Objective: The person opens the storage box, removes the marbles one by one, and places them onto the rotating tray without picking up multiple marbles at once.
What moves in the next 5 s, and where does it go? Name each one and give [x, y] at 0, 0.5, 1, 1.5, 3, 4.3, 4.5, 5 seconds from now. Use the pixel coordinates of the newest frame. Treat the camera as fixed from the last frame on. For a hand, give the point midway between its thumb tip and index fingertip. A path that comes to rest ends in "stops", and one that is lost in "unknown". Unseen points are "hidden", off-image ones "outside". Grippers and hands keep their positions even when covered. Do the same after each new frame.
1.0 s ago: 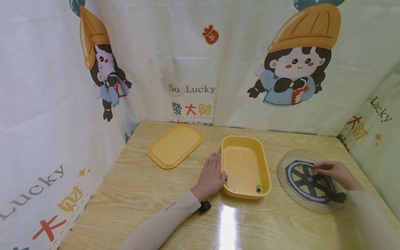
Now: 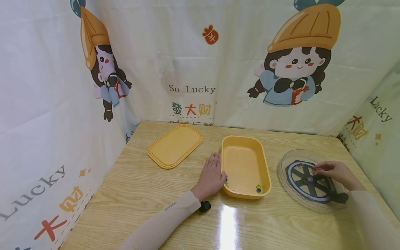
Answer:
right hand: [319, 171] [320, 164] [314, 152] [292, 146] [241, 165] [227, 176] stops

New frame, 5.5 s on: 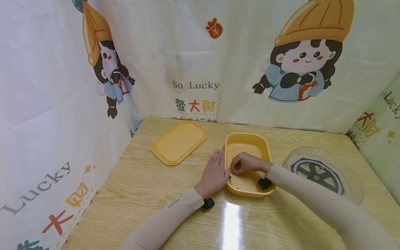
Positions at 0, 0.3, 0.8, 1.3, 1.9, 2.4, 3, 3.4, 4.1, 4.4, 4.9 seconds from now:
green-swirled glass marble: [233, 173] [234, 172] [236, 169] [239, 161] [248, 153] [258, 148] [275, 142] [292, 141] [315, 150] [313, 158] [306, 166]
right hand: [233, 175] [235, 174] [237, 169] [240, 163] [248, 155] [259, 151] [275, 144] [294, 143] [318, 152] [316, 160] [310, 169]

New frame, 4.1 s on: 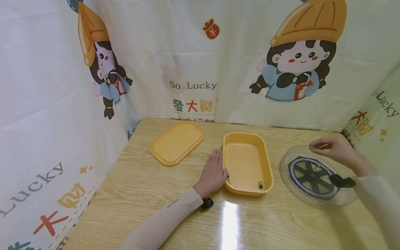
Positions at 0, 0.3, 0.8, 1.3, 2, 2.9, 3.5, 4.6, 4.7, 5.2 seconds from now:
green-swirled glass marble: [311, 148] [309, 156] [302, 165] [300, 169] [299, 171] [297, 167] stops
right hand: [314, 150] [312, 158] [306, 167] [304, 172] [303, 175] [307, 156] [285, 146] [241, 160] [239, 162] [232, 168]

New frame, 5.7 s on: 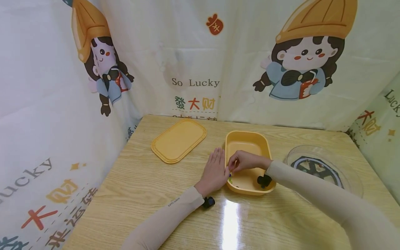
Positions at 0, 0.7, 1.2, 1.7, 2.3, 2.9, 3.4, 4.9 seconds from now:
dark blue marble: [230, 175] [231, 176] [231, 177] [233, 175] [235, 168] [241, 158] [250, 152] [300, 147]
right hand: [231, 174] [231, 178] [231, 179] [233, 178] [235, 171] [241, 162] [250, 156] [301, 149]

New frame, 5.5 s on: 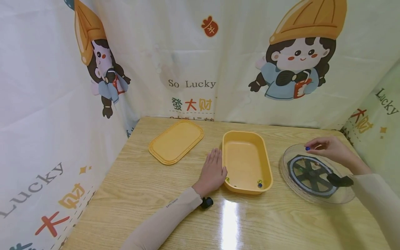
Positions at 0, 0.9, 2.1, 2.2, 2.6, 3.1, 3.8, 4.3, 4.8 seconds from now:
dark blue marble: [308, 148] [313, 161] [316, 172] stops
right hand: [309, 151] [315, 164] [320, 175] [320, 175] [321, 176] [325, 165] [301, 145] [267, 151] [247, 161]

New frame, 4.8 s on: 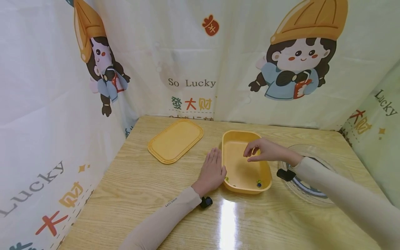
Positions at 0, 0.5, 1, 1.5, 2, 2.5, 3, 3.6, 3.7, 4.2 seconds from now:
yellow-swirled glass marble: [227, 178] [227, 178] [227, 178] [227, 178] [228, 176] [228, 176] [230, 174] [230, 167] [230, 165] [239, 150]
right hand: [247, 161] [235, 166] [228, 172] [228, 177] [227, 180] [228, 180] [233, 174] [232, 166] [231, 165] [240, 152]

